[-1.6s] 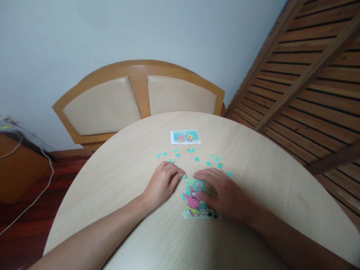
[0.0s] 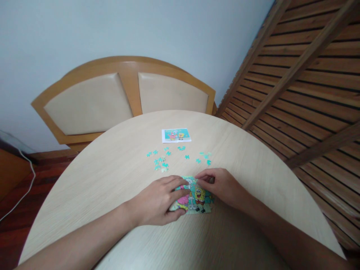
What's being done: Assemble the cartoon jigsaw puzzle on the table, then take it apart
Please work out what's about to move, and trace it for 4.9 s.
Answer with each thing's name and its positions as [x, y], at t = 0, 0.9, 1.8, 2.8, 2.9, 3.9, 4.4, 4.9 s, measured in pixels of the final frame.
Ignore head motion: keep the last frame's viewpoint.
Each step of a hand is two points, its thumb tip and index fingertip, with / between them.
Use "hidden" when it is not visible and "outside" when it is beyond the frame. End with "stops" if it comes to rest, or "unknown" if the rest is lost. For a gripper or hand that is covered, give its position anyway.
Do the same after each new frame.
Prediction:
left hand: [185, 212]/[192, 195] [186, 214]/[192, 195] [181, 218]/[189, 197] [183, 222]/[188, 198] stops

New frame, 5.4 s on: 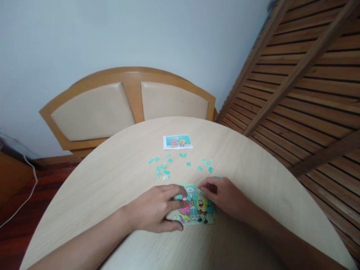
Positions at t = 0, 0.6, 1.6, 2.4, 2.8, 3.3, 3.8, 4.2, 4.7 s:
left hand: [185, 233]/[191, 208] [185, 233]/[190, 208] [185, 232]/[192, 208] [184, 232]/[191, 208] [185, 231]/[192, 208] [184, 232]/[191, 207] [184, 232]/[191, 207] [181, 226]/[186, 198] [181, 228]/[188, 203]
right hand: [201, 188]/[199, 193] [200, 190]/[197, 194] [210, 172]/[212, 168] [215, 173]/[212, 169] [206, 170]/[204, 163] [202, 169]/[199, 163] [180, 155]/[182, 153] [179, 156]/[181, 155] [179, 159]/[178, 157]

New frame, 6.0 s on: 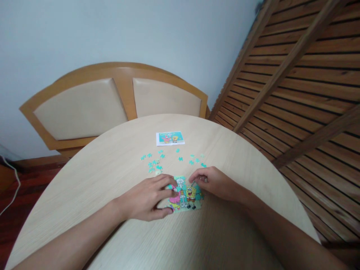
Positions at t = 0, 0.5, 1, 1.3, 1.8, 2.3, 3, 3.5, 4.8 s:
right hand: [198, 181]/[190, 183] [195, 188]/[193, 191] [189, 180]/[187, 183] [190, 178]/[187, 181] [190, 176]/[188, 179] [191, 176]/[189, 178] [190, 176]/[188, 173] [197, 184]/[198, 182] [196, 183]/[194, 175]

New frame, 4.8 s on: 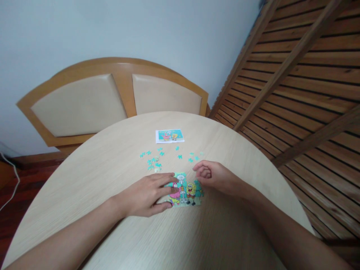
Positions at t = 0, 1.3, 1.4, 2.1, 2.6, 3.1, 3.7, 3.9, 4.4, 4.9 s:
left hand: [171, 207]/[180, 193] [173, 207]/[178, 185] [173, 208]/[178, 185] [172, 208]/[174, 177] [168, 189]/[169, 186] [170, 192]/[171, 188] [169, 194]/[176, 188] stops
right hand: [195, 181]/[193, 172] [194, 179]/[190, 168] [193, 179]/[190, 169] [191, 176]/[190, 166] [188, 177]/[188, 164] [190, 175]/[190, 163] [190, 175]/[190, 163] [190, 176]/[190, 163] [189, 178]/[188, 164] [190, 180]/[188, 165]

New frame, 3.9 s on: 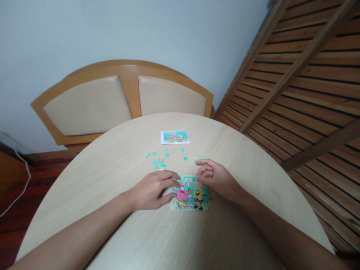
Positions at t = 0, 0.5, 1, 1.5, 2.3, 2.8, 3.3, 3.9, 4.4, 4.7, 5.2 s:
right hand: [195, 178]/[196, 165] [195, 180]/[194, 166] [196, 182]/[194, 167] [198, 183]/[194, 168] [198, 184]/[195, 172] [200, 185]/[194, 177] [204, 182]/[200, 183] [203, 184]/[199, 188] [204, 177]/[199, 183] [202, 179]/[195, 176] [199, 181]/[192, 172]

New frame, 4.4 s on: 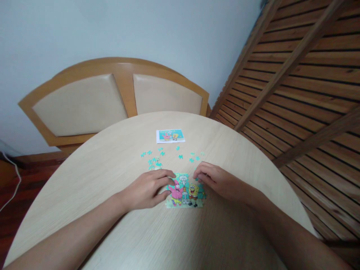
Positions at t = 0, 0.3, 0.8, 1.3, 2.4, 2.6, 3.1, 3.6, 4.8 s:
teal jigsaw piece: hidden hidden hidden hidden hidden [202, 191] [205, 191] [204, 192] [186, 184]
left hand: [169, 192]/[176, 188] [169, 192]/[175, 188] [169, 191]/[175, 188] [169, 192]/[176, 188] [180, 220]/[192, 200] [179, 219]/[193, 201] [178, 219]/[193, 200] [179, 219]/[193, 200] [171, 182]/[174, 185]
right hand: [199, 175]/[194, 181] [197, 177]/[190, 174] [194, 179]/[187, 170] [194, 179]/[188, 171] [202, 186]/[200, 176] [204, 189]/[204, 180] [206, 189]/[204, 184] [206, 193]/[202, 184] [188, 186]/[186, 174]

